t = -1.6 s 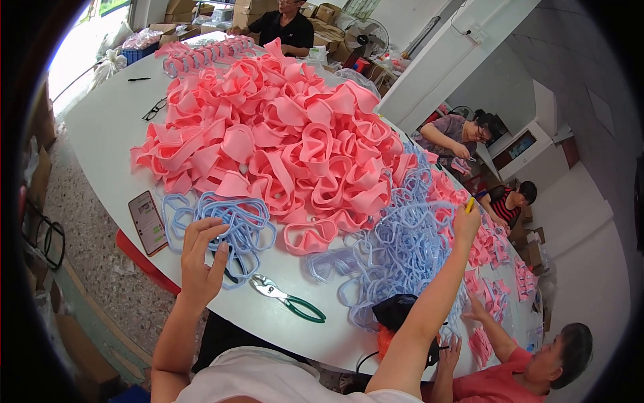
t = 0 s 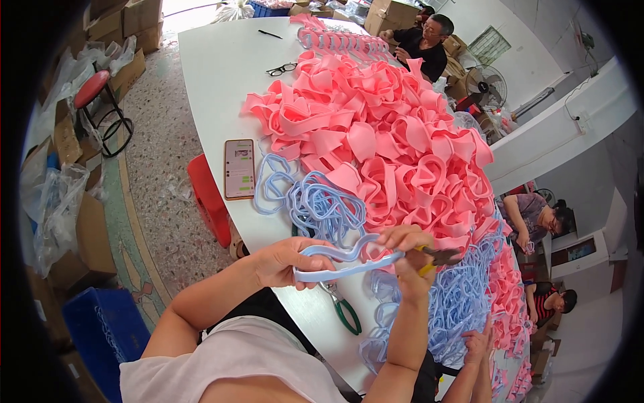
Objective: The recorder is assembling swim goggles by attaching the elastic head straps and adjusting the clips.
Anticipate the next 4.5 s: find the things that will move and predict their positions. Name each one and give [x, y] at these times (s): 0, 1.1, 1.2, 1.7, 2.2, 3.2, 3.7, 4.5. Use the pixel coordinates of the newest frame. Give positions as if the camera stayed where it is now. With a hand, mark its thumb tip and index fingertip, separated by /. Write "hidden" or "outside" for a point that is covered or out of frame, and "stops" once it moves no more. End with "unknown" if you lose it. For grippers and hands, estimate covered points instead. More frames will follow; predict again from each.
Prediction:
yellow-handled cutters: [431, 262] [367, 248] [363, 251] [347, 258] [334, 253] [407, 271] [461, 295] [365, 289]
light blue goggle frame: [348, 258] [314, 235] [315, 234] [314, 238] [305, 239] [309, 175] [262, 177] [262, 177]
left hand: [326, 255]/[340, 256] [334, 271]/[342, 258] [333, 270]/[341, 257] [335, 276]/[339, 263] [326, 273]/[328, 261] [335, 194]/[360, 230] [301, 231]/[316, 247] [330, 270]/[363, 312]
right hand: [389, 259]/[401, 243] [356, 254]/[361, 242] [355, 257]/[361, 245] [341, 270]/[353, 252] [333, 264]/[341, 257] [401, 278]/[408, 272] [455, 303]/[463, 301] [366, 274]/[367, 269]

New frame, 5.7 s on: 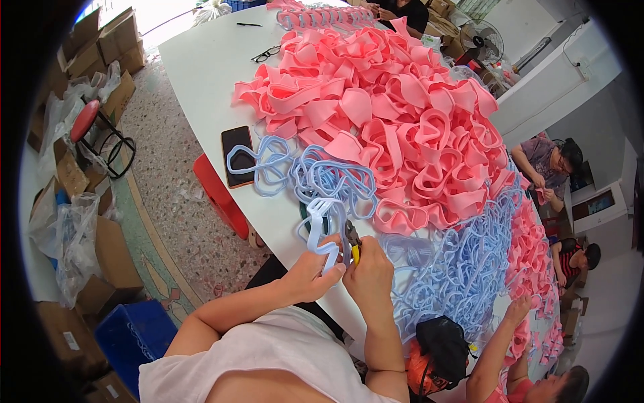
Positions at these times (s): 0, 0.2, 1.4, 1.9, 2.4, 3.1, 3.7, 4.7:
yellow-handled cutters: [354, 245] [349, 242] [487, 249] [515, 280] [446, 240] [383, 242] [372, 241] [363, 245]
light blue goggle frame: [322, 234] [318, 230] [338, 170] stops
light blue goggle frame: hidden hidden hidden [518, 251] [393, 250] [346, 233] [345, 244] [340, 251]
left hand: [339, 268]/[347, 244] [335, 262]/[334, 256] [339, 187]/[363, 212] [365, 232]/[378, 245] [363, 239]/[390, 258] [327, 249]/[327, 198] [331, 263]/[332, 202] [323, 271]/[329, 209]
right hand: [353, 257]/[359, 246] [348, 254]/[354, 246] [482, 257]/[489, 259] [511, 261]/[514, 265] [426, 242]/[433, 234] [397, 251]/[395, 231] [390, 251]/[387, 231] [377, 252]/[377, 247]

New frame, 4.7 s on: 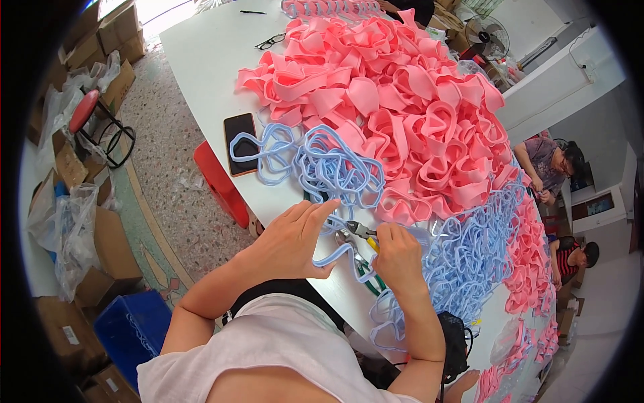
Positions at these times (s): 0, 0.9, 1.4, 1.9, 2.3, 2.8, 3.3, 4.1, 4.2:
yellow-handled cutters: [367, 236] [384, 268] [361, 263] [361, 262] [360, 262] [394, 250] [353, 294] [357, 286] [357, 286]
light blue goggle frame: [345, 242] [331, 253] [336, 265] [336, 266] [337, 266] [336, 262] [338, 260] [338, 252] [339, 251]
left hand: [328, 262]/[335, 199] [307, 267]/[307, 204] [320, 282]/[331, 220] [319, 283]/[334, 222] [319, 286]/[331, 227] [316, 279]/[324, 219] [312, 271]/[325, 220] [314, 266]/[332, 226] [313, 265]/[331, 226]
right hand: [381, 243]/[381, 238] [373, 277]/[378, 263] [373, 273]/[375, 256] [374, 275]/[375, 256] [376, 274]/[377, 262] [389, 263]/[394, 253] [355, 297]/[355, 294] [383, 246]/[364, 237] [376, 246]/[360, 237]

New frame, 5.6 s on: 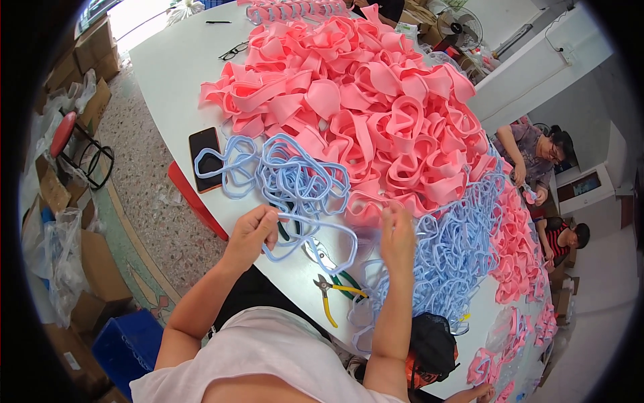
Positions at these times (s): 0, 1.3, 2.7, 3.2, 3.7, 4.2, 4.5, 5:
light blue goggle frame: [310, 239] [331, 264] [333, 282] [335, 280] [327, 282] [326, 282] [324, 283] [329, 281]
pink silicone goggle skirt: [374, 210] [331, 252] [332, 284] [334, 282] [326, 284] [325, 284] [323, 286] [328, 284]
left hand: [271, 211]/[282, 221] [297, 248]/[302, 249] [311, 276]/[320, 259] [315, 272]/[321, 253] [305, 274]/[312, 256] [304, 269]/[315, 259] [303, 267]/[313, 259] [301, 265]/[310, 256]
right hand: [386, 215]/[393, 207] [366, 253]/[358, 246] [359, 282]/[363, 271] [365, 277]/[365, 274] [360, 278]/[361, 275] [355, 279]/[358, 277] [366, 282]/[368, 268] [362, 292]/[356, 276]

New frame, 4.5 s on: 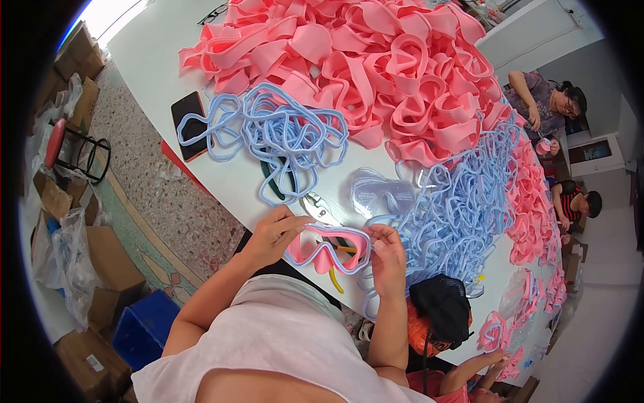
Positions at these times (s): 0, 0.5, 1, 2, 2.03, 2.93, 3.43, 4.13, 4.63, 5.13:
light blue goggle frame: [326, 246] [331, 243] [332, 242] [335, 239] [334, 239] [346, 245] [332, 240] [319, 234] [312, 241] [306, 232]
pink silicone goggle skirt: [325, 249] [331, 247] [333, 247] [335, 243] [335, 243] [346, 250] [332, 244] [318, 239] [312, 246] [307, 236]
left hand: [302, 229]/[313, 219] [299, 227]/[308, 216] [300, 229]/[311, 216] [302, 226]/[312, 210] [302, 226]/[312, 210] [312, 230]/[322, 215] [300, 228]/[312, 212] [301, 279]/[302, 212] [302, 270]/[293, 215] [297, 255]/[286, 202]
right hand: [374, 243]/[375, 226] [368, 255]/[362, 236] [350, 276]/[357, 240] [320, 273]/[332, 234] [317, 275]/[330, 235] [317, 271]/[321, 236] [344, 289]/[334, 226] [361, 225]/[361, 219] [331, 228]/[333, 214] [388, 193]/[392, 176]

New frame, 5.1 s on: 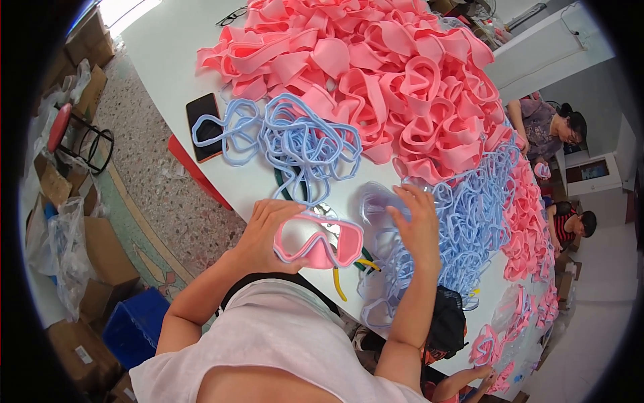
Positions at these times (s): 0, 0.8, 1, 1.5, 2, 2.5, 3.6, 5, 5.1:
light blue goggle frame: [318, 240] [316, 237] [318, 233] [322, 238] [322, 240] [318, 246] [316, 226] [331, 210] [333, 207]
pink silicone goggle skirt: [319, 244] [316, 241] [319, 238] [322, 240] [323, 241] [319, 247] [315, 228] [330, 214] [332, 211]
clear goggle lens: hidden [416, 191] [358, 217] [321, 235] [320, 236] [314, 239] [318, 221] [331, 205] [332, 202]
left hand: [306, 262]/[301, 210] [303, 260]/[295, 206] [309, 257]/[295, 205] [319, 263]/[297, 231] [318, 263]/[299, 242] [311, 267]/[298, 253] [317, 235]/[315, 203] [302, 209]/[305, 175] [301, 206]/[304, 171]
right hand: [395, 207]/[399, 191] [404, 199]/[404, 188] [363, 232]/[359, 209] [338, 251]/[328, 227] [337, 250]/[328, 229] [331, 248]/[327, 226] [333, 228]/[339, 216] [364, 229]/[372, 204] [368, 224]/[376, 212]

